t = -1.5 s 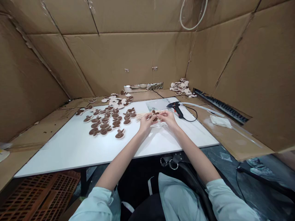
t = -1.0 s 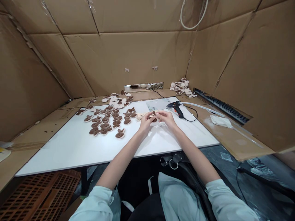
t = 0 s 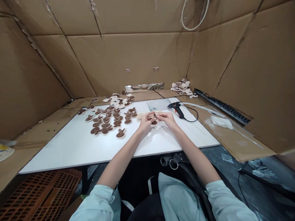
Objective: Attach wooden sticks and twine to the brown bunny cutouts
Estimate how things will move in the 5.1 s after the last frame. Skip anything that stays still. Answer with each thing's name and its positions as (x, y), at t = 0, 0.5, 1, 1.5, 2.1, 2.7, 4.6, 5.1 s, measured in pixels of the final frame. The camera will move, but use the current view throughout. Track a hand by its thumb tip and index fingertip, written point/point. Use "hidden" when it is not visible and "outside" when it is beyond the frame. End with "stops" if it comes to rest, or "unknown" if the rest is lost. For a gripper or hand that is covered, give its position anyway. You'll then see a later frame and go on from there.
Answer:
brown bunny cutout: (121, 133) (121, 133) (121, 133) (121, 133) (121, 133) (121, 133) (123, 118) (150, 123)
left hand: (157, 118)/(155, 112) (156, 118)/(154, 112) (156, 118)/(155, 111) (156, 118)/(155, 113) (157, 118)/(155, 113) (145, 111)/(148, 113) unknown
right hand: (156, 117)/(156, 116) (156, 117)/(155, 116) (156, 117)/(155, 116) (156, 117)/(156, 116) (156, 117)/(156, 116) (156, 116)/(157, 116) (121, 124)/(117, 117) (148, 127)/(145, 120)

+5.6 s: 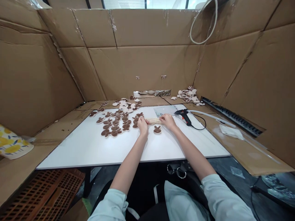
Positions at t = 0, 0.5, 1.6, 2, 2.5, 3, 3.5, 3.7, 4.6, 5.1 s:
strand of beige twine: (154, 120) (156, 121) (159, 119) (159, 119) (158, 120) (158, 120) (159, 120) (160, 119) (163, 119) (160, 121)
left hand: (142, 117)/(145, 119) (151, 117)/(152, 118) (149, 116)/(152, 120) (149, 117)/(152, 121) (160, 120)/(157, 122) (160, 120)/(156, 122) (159, 120)/(157, 122) (157, 118)/(156, 120) (152, 119)/(153, 120) (159, 124)/(163, 123)
right hand: (161, 119)/(159, 120) (161, 121)/(159, 122) (169, 113)/(167, 115) (167, 115)/(165, 116) (162, 120)/(158, 120) (159, 121)/(159, 121) (160, 120)/(160, 122) (162, 118)/(162, 121) (174, 116)/(172, 116) (162, 121)/(160, 124)

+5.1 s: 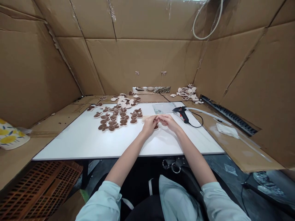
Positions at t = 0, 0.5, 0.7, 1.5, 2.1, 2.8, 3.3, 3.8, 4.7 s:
left hand: (157, 120)/(160, 119) (157, 117)/(157, 117) (156, 116)/(157, 116) (159, 117)/(158, 117) (162, 121)/(160, 117) (161, 121)/(159, 114) (161, 124)/(158, 112) (161, 125)/(159, 113) (160, 120)/(157, 116)
right hand: (159, 117)/(157, 120) (162, 112)/(157, 115) (161, 114)/(156, 115) (158, 119)/(159, 115) (158, 118)/(160, 116) (158, 119)/(159, 116) (159, 118)/(157, 117) (160, 117)/(158, 116) (159, 116)/(158, 113)

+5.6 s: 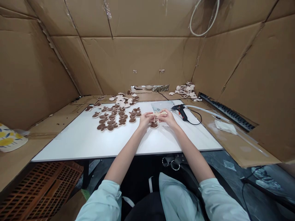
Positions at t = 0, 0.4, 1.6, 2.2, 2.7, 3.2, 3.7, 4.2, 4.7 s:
left hand: (156, 116)/(153, 113) (158, 115)/(154, 115) (158, 115)/(157, 115) (158, 116)/(158, 115) (159, 118)/(158, 115) (159, 118)/(157, 116) (159, 118)/(157, 116) (158, 120)/(157, 117) (158, 121)/(158, 118)
right hand: (157, 117)/(158, 114) (157, 115)/(156, 115) (157, 116)/(156, 114) (157, 117)/(156, 115) (157, 116)/(156, 115) (157, 116)/(156, 115) (157, 116)/(156, 115) (157, 117)/(156, 118) (156, 118)/(156, 120)

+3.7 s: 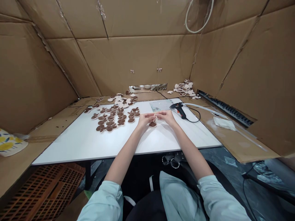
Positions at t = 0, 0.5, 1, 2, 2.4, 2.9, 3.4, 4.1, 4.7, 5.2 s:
left hand: (158, 117)/(155, 115) (157, 119)/(155, 116) (157, 120)/(157, 117) (157, 118)/(156, 118) (158, 119)/(157, 120) (155, 119)/(157, 122) (156, 117)/(155, 119) (156, 119)/(154, 115) (153, 120)/(149, 114) (156, 119)/(152, 114)

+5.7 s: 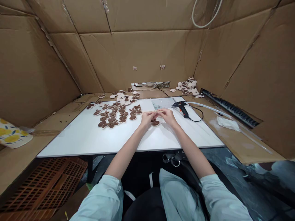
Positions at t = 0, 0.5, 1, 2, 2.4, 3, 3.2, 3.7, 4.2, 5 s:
right hand: (158, 113)/(155, 113) (157, 114)/(156, 112) (160, 112)/(159, 108) (159, 113)/(155, 112) (160, 113)/(160, 114) (156, 113)/(158, 114) stops

